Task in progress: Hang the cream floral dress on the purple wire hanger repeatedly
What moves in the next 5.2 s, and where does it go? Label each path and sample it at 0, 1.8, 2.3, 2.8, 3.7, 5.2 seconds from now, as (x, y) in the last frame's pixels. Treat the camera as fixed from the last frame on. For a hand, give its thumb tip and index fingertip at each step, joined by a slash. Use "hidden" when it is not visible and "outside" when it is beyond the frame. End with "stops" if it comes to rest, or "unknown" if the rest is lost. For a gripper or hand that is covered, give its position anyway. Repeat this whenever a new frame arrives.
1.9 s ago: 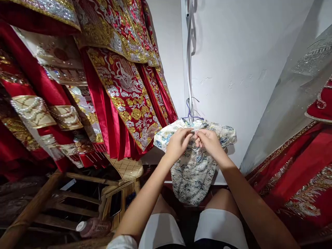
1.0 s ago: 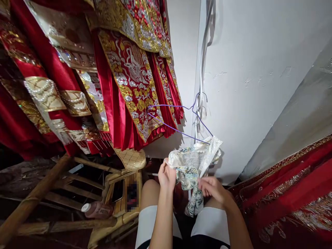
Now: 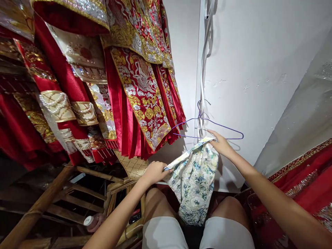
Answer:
cream floral dress: (196, 178) (206, 157) (190, 200) (182, 175) (203, 157) (209, 155)
purple wire hanger: (205, 127) (205, 127) (165, 155) (182, 141) (208, 119) (208, 119)
left hand: (175, 170)/(165, 174) (168, 125)/(170, 122) (163, 131)/(175, 137) unknown

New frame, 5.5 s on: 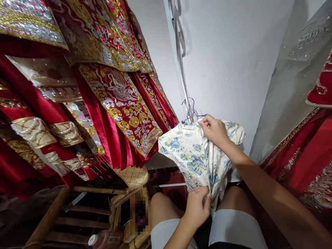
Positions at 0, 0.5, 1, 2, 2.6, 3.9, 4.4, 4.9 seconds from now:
cream floral dress: (201, 156) (198, 161) (197, 158) (197, 161) (200, 158) (202, 188) (211, 188) (200, 181)
left hand: (209, 194)/(208, 201) (195, 129)/(198, 129) (193, 128)/(194, 131) (193, 130)/(195, 134) (170, 123)/(172, 125) (229, 198)/(231, 202) (193, 166)/(199, 174) (190, 214)/(190, 203)
right hand: (200, 123)/(203, 127) (200, 130)/(204, 134) (197, 129)/(199, 129) (194, 132)/(198, 136) (196, 140)/(199, 146) (208, 179)/(203, 168) (200, 168)/(204, 170) (201, 152)/(190, 148)

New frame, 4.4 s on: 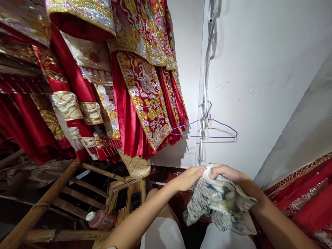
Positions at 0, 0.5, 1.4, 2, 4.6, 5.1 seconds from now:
cream floral dress: (218, 199) (207, 189) (203, 172) (209, 172) (198, 181) (198, 164)
left hand: (204, 172)/(207, 182) (191, 221)/(190, 209) (169, 146)/(172, 146) (185, 130)/(184, 135) unknown
right hand: (209, 176)/(212, 179) (213, 159)/(201, 153) (228, 155)/(223, 154) (241, 155)/(244, 133) (216, 197)/(199, 159) (220, 184)/(211, 183)

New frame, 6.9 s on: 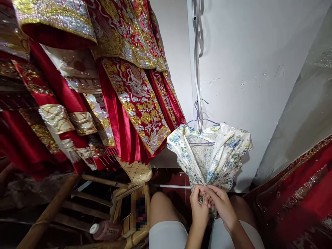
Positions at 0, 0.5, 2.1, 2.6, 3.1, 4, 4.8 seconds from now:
cream floral dress: (209, 159) (205, 155) (201, 156) (212, 175) (215, 194) (204, 179) (203, 169)
right hand: (204, 186)/(204, 195) (204, 156)/(203, 163) (216, 158)/(219, 166) (207, 189)/(207, 197) (219, 176)/(208, 181) (212, 140)/(210, 130) (222, 143)/(221, 146)

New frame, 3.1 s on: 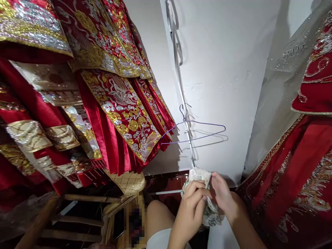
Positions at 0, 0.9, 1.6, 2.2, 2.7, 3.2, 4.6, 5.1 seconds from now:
cream floral dress: (205, 192) (195, 180) (193, 170) (196, 172) (195, 170) (193, 168) (177, 175) (189, 164)
purple wire hanger: (189, 130) (189, 130) (189, 130) (189, 130) (189, 130) (189, 130) (181, 141) (189, 129)
left hand: (207, 197)/(217, 200) (175, 177)/(167, 181) (171, 139)/(172, 141) (171, 136)/(175, 136) unknown
right hand: (207, 174)/(199, 181) (199, 141)/(196, 131) (208, 143)/(208, 145) (216, 130)/(218, 127) unknown

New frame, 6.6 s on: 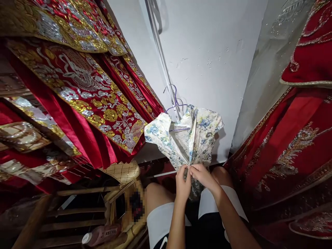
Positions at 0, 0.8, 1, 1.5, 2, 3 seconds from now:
cream floral dress: (186, 142) (185, 141) (187, 148) (184, 144) (192, 144) (188, 173)
left hand: (190, 169)/(191, 167) (194, 165)/(195, 168) (177, 133)/(178, 127) (144, 118)/(148, 120) (164, 157)/(163, 157) (177, 161)/(180, 150)
right hand: (186, 165)/(192, 174) (181, 111)/(180, 121) (181, 118)/(182, 127) (183, 135)/(185, 142) (181, 161)/(182, 169) (181, 158)/(179, 156)

